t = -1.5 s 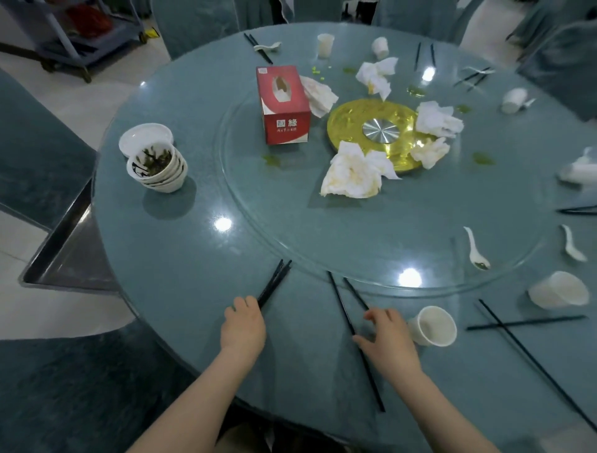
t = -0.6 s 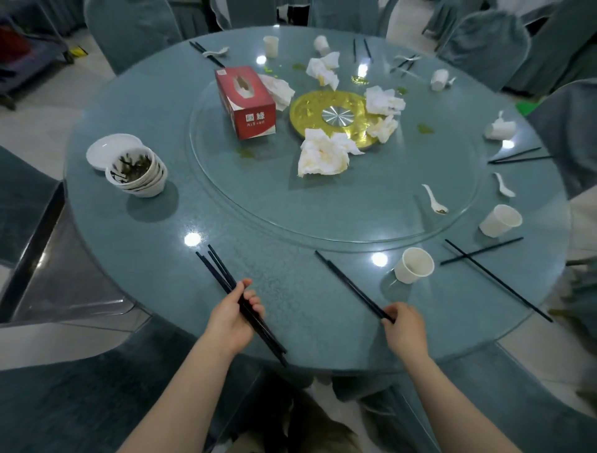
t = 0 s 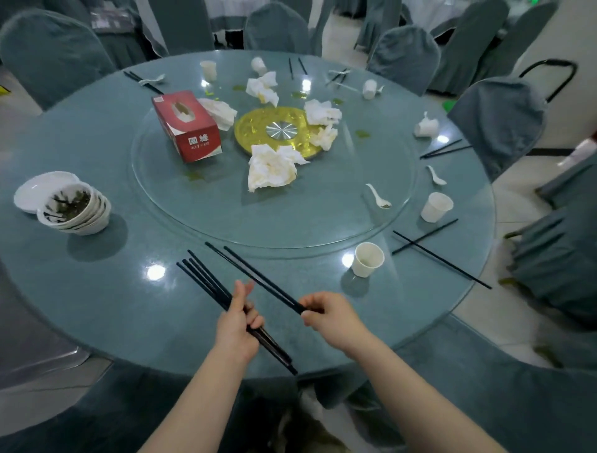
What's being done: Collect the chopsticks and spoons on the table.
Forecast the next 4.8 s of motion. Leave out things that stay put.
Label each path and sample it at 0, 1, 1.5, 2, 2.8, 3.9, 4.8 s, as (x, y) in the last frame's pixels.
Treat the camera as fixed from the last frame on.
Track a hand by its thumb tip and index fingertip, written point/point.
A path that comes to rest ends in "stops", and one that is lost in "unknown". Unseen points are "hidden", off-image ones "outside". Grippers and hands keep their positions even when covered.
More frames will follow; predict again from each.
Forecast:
bundle of black chopsticks: (239, 310) (347, 233) (364, 235) (338, 249) (348, 269) outside outside
pair of black chopsticks: (263, 281) (363, 230) hidden hidden hidden hidden hidden
pair of black chopsticks: (433, 248) (433, 248) (433, 248) (425, 239) (432, 237) outside hidden
left hand: (242, 280)/(255, 285) (344, 223)/(360, 217) (353, 218)/(369, 225) (325, 234)/(341, 238) (342, 245)/(354, 252) outside outside
right hand: (307, 315)/(295, 312) (399, 248)/(397, 254) (426, 239)/(422, 246) (426, 243)/(422, 230) (451, 267)/(438, 264) outside outside

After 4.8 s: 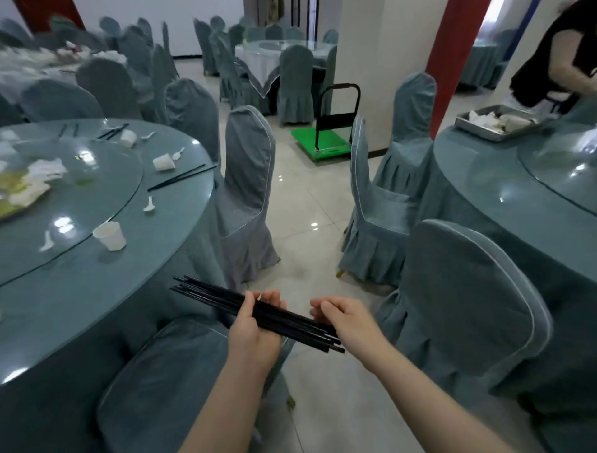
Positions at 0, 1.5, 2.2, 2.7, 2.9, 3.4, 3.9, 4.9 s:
bundle of black chopsticks: (259, 315) (208, 185) (155, 169) (156, 180) (154, 180) (136, 188) (67, 210) (53, 257)
pair of black chopsticks: (181, 177) (181, 177) (179, 179) (180, 185) (169, 181) (120, 195) hidden hidden
white ceramic spoon: (47, 242) (47, 242) (47, 242) (47, 242) (47, 242) (47, 242) (47, 242) (67, 231)
left hand: (252, 290)/(260, 293) (195, 180)/(197, 170) (142, 163)/(142, 159) (144, 179)/(141, 170) (141, 179)/(139, 171) (118, 187)/(119, 177) (48, 207)/(61, 199) (30, 263)/(38, 253)
right hand: (322, 302)/(308, 304) (241, 160)/(237, 160) (203, 166)/(196, 162) (199, 169)/(200, 173) (192, 168)/(195, 169) (149, 172)/(153, 171) (91, 187)/(93, 194) (73, 223)/(71, 227)

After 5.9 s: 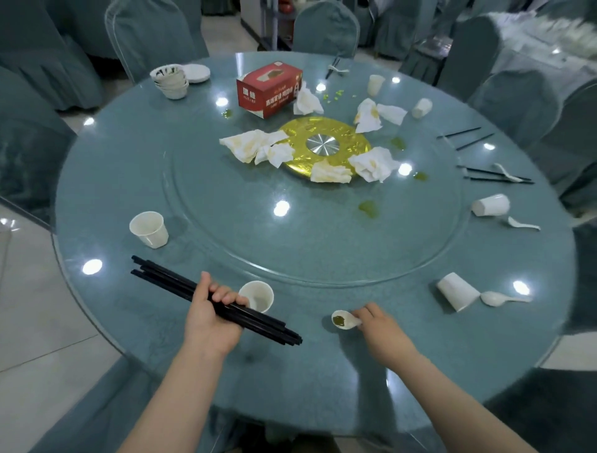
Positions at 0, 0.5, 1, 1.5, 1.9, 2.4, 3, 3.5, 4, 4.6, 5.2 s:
bundle of black chopsticks: (216, 302) (343, 290) (420, 317) (420, 345) (446, 386) (574, 443) outside outside outside outside outside
white ceramic spoon: (346, 320) (482, 320) (517, 287) (507, 301) (596, 351) outside outside outside outside outside (519, 219)
left hand: (208, 268)/(212, 289) (336, 259)/(344, 278) (405, 286)/(419, 304) (402, 310)/(418, 330) (431, 342)/(448, 371) (564, 389)/(586, 429) outside outside outside outside outside
right hand: (367, 328)/(352, 313) (492, 334)/(484, 325) (519, 301)/(520, 288) (522, 311)/(513, 306) outside/(589, 361) outside outside outside outside outside (523, 228)/(519, 226)

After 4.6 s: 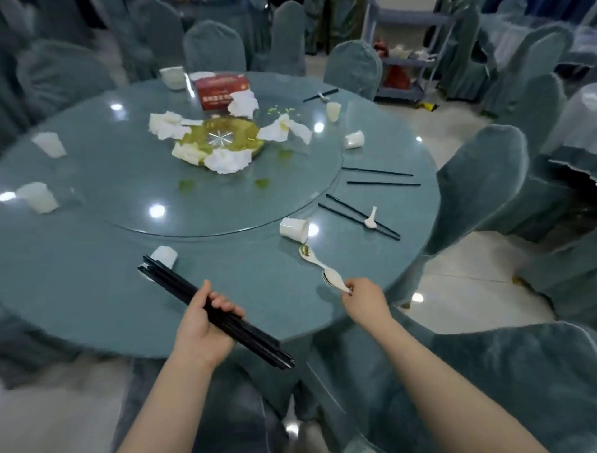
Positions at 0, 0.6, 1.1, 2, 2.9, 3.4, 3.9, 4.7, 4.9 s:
bundle of black chopsticks: (217, 313) (205, 318) (201, 346) (505, 363) (531, 233) (497, 225) (459, 240) (432, 259) (423, 257)
white ceramic spoon: (337, 280) (311, 253) (329, 280) outside outside (502, 172) (411, 199) (359, 227) (353, 205)
left hand: (210, 279)/(210, 299) (191, 288)/(196, 303) (191, 310)/(192, 331) (490, 315)/(505, 344) (512, 209)/(529, 220) (475, 211)/(493, 217) (442, 231)/(448, 235) (409, 259)/(425, 254) (402, 257)/(416, 252)
right hand: (350, 294)/(342, 298) (316, 265)/(320, 264) (338, 292)/(337, 289) outside outside (508, 175)/(508, 176) (418, 193)/(411, 197) (365, 222)/(359, 222) (363, 208)/(359, 204)

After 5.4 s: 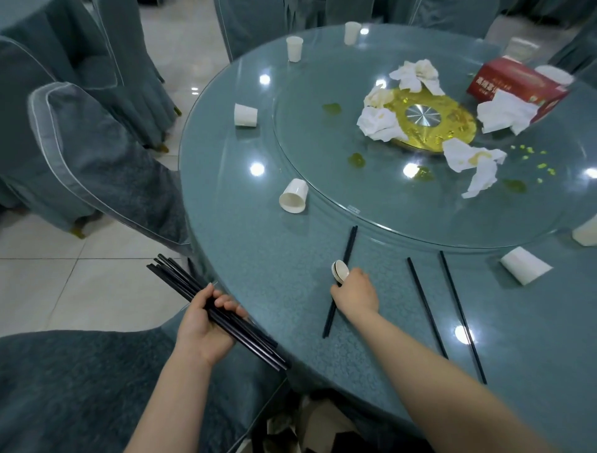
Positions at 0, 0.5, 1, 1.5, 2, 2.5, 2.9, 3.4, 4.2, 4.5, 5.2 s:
bundle of black chopsticks: (217, 313) (264, 303) (295, 299) (311, 302) (316, 312) (349, 332) (461, 375) outside outside outside outside
pair of black chopsticks: (340, 281) (377, 286) (426, 305) (430, 311) (420, 308) (422, 301) (495, 356) hidden hidden hidden hidden
pair of black chopsticks: (446, 313) (446, 313) (449, 305) (434, 312) (428, 306) (435, 296) (504, 340) hidden hidden hidden hidden
white ceramic spoon: (340, 272) (398, 303) (449, 321) (449, 346) (444, 343) (457, 351) (544, 422) outside outside outside outside
left hand: (218, 282)/(215, 295) (266, 274)/(262, 286) (297, 272)/(296, 282) (315, 277)/(314, 286) (322, 276)/(321, 294) (356, 301)/(364, 314) (479, 345)/(506, 363) outside outside outside outside
right hand: (338, 285)/(351, 281) (396, 320)/(402, 323) (435, 322)/(464, 326) (440, 357)/(455, 354) (446, 358)/(454, 360) (446, 363)/(451, 374) (532, 435)/outside outside outside outside outside

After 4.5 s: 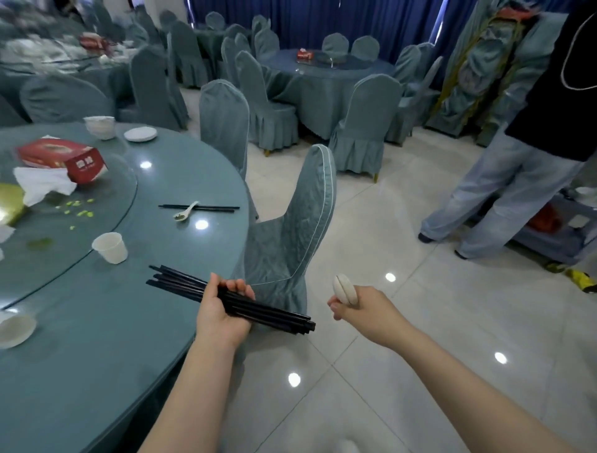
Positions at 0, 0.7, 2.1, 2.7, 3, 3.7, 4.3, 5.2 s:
bundle of black chopsticks: (230, 300) (164, 256) (119, 250) (129, 245) (128, 245) (215, 189) (328, 142) (304, 116)
pair of black chopsticks: (199, 207) (199, 207) (189, 208) (193, 211) (195, 214) (205, 168) (321, 133) hidden
white ceramic spoon: (345, 290) (243, 205) (176, 219) (211, 205) (214, 208) (237, 164) (342, 126) (320, 96)
left hand: (217, 271)/(223, 284) (144, 243)/(154, 243) (93, 248)/(103, 243) (105, 241)/(115, 237) (108, 238)/(116, 235) (202, 177)/(209, 173) (317, 132)/(323, 128) (293, 109)/(299, 107)
right hand: (334, 304)/(334, 311) (250, 214)/(249, 212) (183, 216)/(184, 215) (217, 213)/(221, 209) (221, 214)/(225, 214) (238, 176)/(248, 177) (345, 137)/(357, 133) (321, 101)/(326, 101)

